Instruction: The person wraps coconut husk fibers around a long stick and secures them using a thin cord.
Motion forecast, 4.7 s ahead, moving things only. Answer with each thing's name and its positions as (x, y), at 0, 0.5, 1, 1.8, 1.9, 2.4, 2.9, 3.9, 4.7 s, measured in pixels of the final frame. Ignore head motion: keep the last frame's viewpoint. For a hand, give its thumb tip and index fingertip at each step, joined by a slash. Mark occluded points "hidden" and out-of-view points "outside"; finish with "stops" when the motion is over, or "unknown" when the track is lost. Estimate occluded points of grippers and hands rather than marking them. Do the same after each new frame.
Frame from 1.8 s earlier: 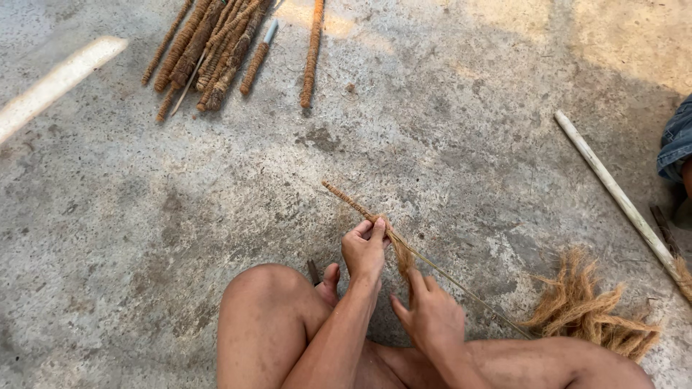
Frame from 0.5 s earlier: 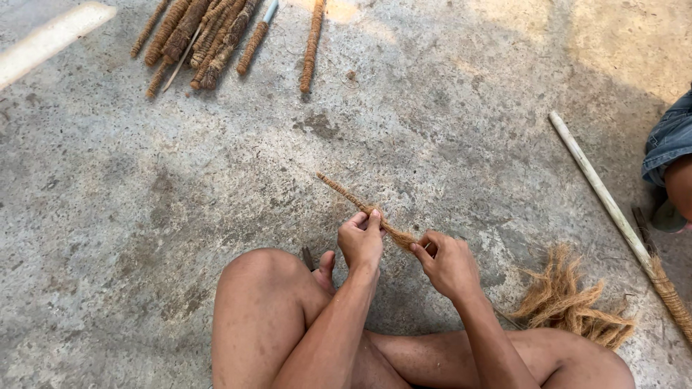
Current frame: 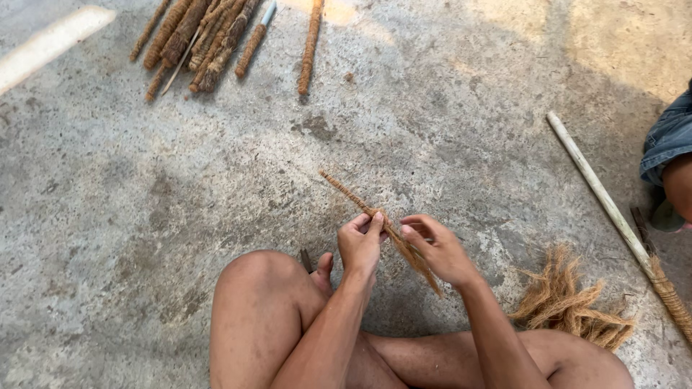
thin stick partly wrapped in coconut fiber: (394, 232) (391, 224) (392, 226) (390, 227) (391, 228) (420, 183) (401, 263) (509, 232) (490, 227)
strand of coconut husk fiber: (414, 259) (423, 278) (420, 284) (422, 284) (427, 285) (433, 253) (452, 267) (515, 312) (485, 306)
short dark tube spool of thin cord: (306, 261) (306, 261) (306, 261) (314, 281) (314, 280) (313, 268) (473, 119) (326, 273) (386, 232)
left hand: (379, 214)/(384, 214) (382, 216)/(384, 215) (342, 232)/(336, 231) (308, 283)/(309, 275) (309, 283)/(308, 276) (327, 266)/(304, 254) (471, 139)/(430, 147) (395, 237)/(387, 254) (379, 187)/(374, 170)
right hand: (405, 231)/(401, 227) (387, 229)/(379, 233) (388, 227)/(381, 227) (386, 227)/(382, 237) (387, 226)/(387, 241) (414, 183)/(406, 186) (384, 264)/(371, 259) (504, 233)/(494, 218) (487, 225)/(482, 208)

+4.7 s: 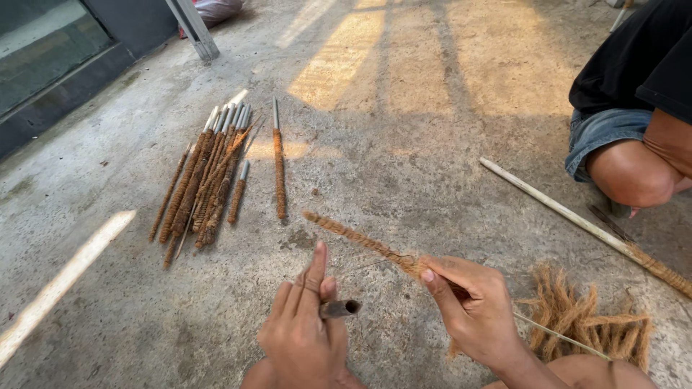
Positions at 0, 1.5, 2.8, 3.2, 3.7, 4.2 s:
thin stick partly wrapped in coconut fiber: (430, 274) (424, 352) (428, 367) (422, 371) stops
strand of coconut husk fiber: (454, 346) hidden outside outside hidden hidden
short dark tube spool of thin cord: (335, 309) (348, 317) outside (386, 341) (390, 350) (368, 327)
left hand: (327, 276)/(323, 264) (379, 371)/(359, 350) outside (394, 375)/(370, 358) outside/(377, 355) (393, 381)/(367, 370)
right hand: (426, 274)/(419, 262) (403, 368)/(389, 355) (391, 376)/outside (388, 381)/(382, 387) (396, 382)/(388, 387) (401, 386)/(395, 382)

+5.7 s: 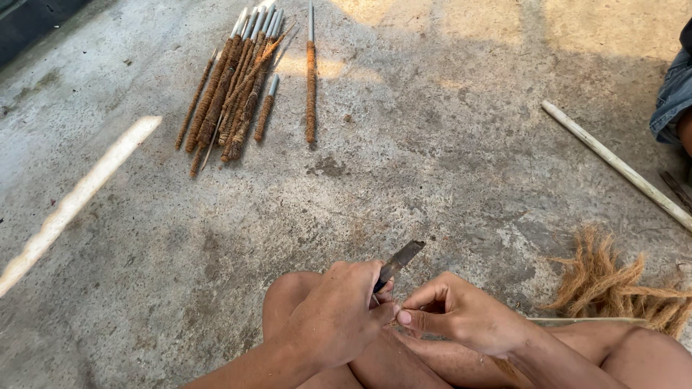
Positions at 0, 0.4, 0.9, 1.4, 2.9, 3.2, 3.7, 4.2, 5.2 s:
thin stick partly wrapped in coconut fiber: (427, 320) (424, 323) (437, 287) (427, 269) (427, 235) (412, 270) (417, 280) (431, 234) (431, 270)
short dark tube spool of thin cord: (391, 267) (379, 260) (372, 256) (429, 317) hidden (379, 259) (344, 229) (344, 233) (345, 242)
left hand: (395, 307)/(380, 305) (396, 301)/(368, 306) (386, 268)/(394, 278) (407, 304)/(378, 314) (388, 316)/(363, 333) (377, 234)/(361, 246) (365, 223)/(359, 257) (328, 249)/(341, 273) (384, 233)/(371, 271)
right hand: (399, 320)/(411, 342) (402, 331)/(408, 346) (426, 280)/(428, 304) (394, 275)/(390, 263) (399, 230)/(397, 225) (393, 283)/(380, 271) (396, 285)/(386, 276) (406, 230)/(399, 229) (415, 271)/(409, 263)

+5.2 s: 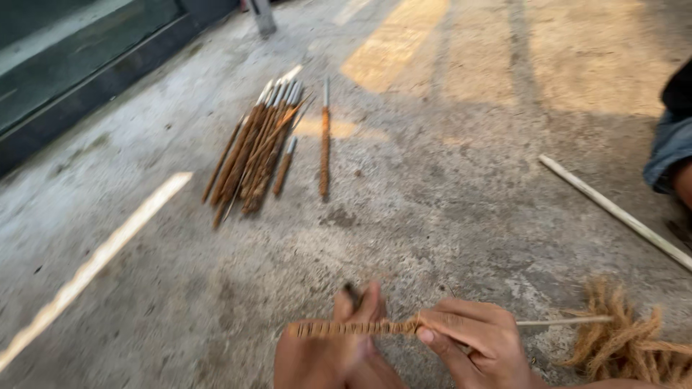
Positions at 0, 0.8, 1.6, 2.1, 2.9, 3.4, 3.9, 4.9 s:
thin stick partly wrapped in coconut fiber: (438, 326) (428, 310) (420, 307) (417, 328) (409, 323) (407, 313) (397, 322) (397, 314)
strand of coconut husk fiber: hidden hidden hidden (398, 329) (426, 332) (414, 328) (399, 315) (415, 279)
short dark tube spool of thin cord: (354, 297) (372, 388) (382, 328) (377, 358) (383, 361) (369, 359) (362, 362) (363, 351)
left hand: (392, 288)/(380, 328) (413, 354)/(379, 341) (383, 323)/(370, 285) (363, 339)/(376, 309) (366, 334)/(377, 304) (351, 330)/(362, 297) (352, 336)/(360, 309) (351, 335)/(359, 307)
right hand: (422, 327)/(417, 318) (400, 306)/(396, 297) (398, 310)/(391, 294) (392, 317)/(391, 332) (427, 380)/(421, 363) (399, 356)/(419, 310) (408, 320)/(411, 318) (408, 338)/(417, 304)

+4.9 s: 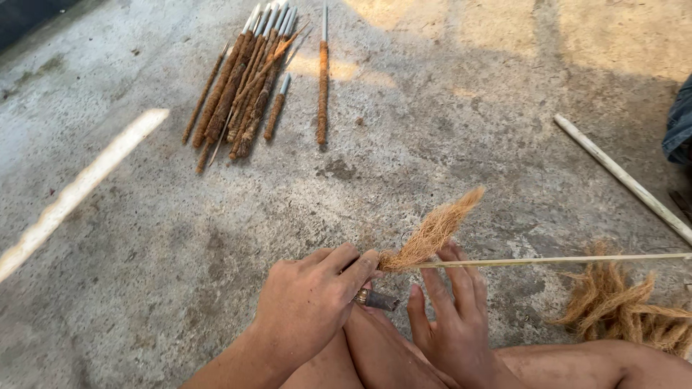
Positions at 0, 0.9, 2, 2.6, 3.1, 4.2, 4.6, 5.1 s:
thin stick partly wrapped in coconut fiber: (411, 265) (417, 266) (405, 266) (411, 281) (400, 290) (407, 298) (405, 302) (409, 298)
strand of coconut husk fiber: (435, 230) (408, 249) (455, 311) (420, 230) (387, 287) (404, 296) (410, 331) (473, 247)
short dark tube spool of thin cord: (372, 298) (374, 298) (366, 305) (365, 316) (375, 319) (365, 335) (365, 337) (377, 337)
left hand: (360, 282)/(371, 254) (376, 284)/(372, 266) (358, 281)/(365, 250) (350, 296)/(357, 271) (356, 299)/(370, 272) (363, 298)/(375, 281) (365, 296)/(374, 282) (370, 305)/(378, 283)
right hand: (414, 288)/(430, 256) (423, 260)/(428, 244) (421, 277)/(415, 307) (402, 292)/(374, 260) (397, 311)/(420, 302) (406, 290)/(428, 301) (415, 304)/(405, 310) (400, 303)/(385, 252)

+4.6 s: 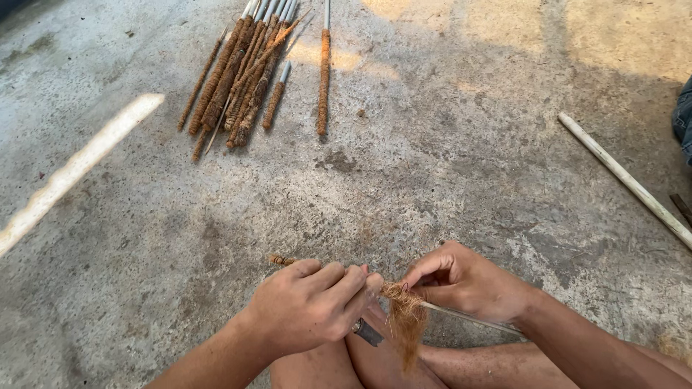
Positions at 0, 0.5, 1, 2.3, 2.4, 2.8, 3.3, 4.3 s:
thin stick partly wrapped in coconut fiber: (404, 296) (408, 292) (406, 299) (403, 297) (404, 297) (402, 295) (407, 323) (398, 313)
strand of coconut husk fiber: (408, 324) (476, 242) (399, 294) (413, 302) (413, 301) (440, 313) (435, 326) (401, 313)
short dark tube spool of thin cord: (363, 330) (375, 330) (373, 333) (376, 334) (375, 333) (375, 331) (367, 354) (372, 347)
left hand: (364, 288)/(374, 275) (368, 298)/(377, 276) (375, 292)/(375, 280) (375, 288)/(374, 282) (376, 290)/(379, 281) (373, 292)/(381, 279) (379, 306)/(373, 298) (370, 296)/(370, 294)
right hand: (413, 298)/(403, 303) (400, 297)/(385, 245) (396, 305)/(407, 312) (424, 295)/(429, 303) (420, 307)/(418, 305) (417, 303)/(412, 301) (446, 326)/(441, 329) (400, 332)/(401, 314)

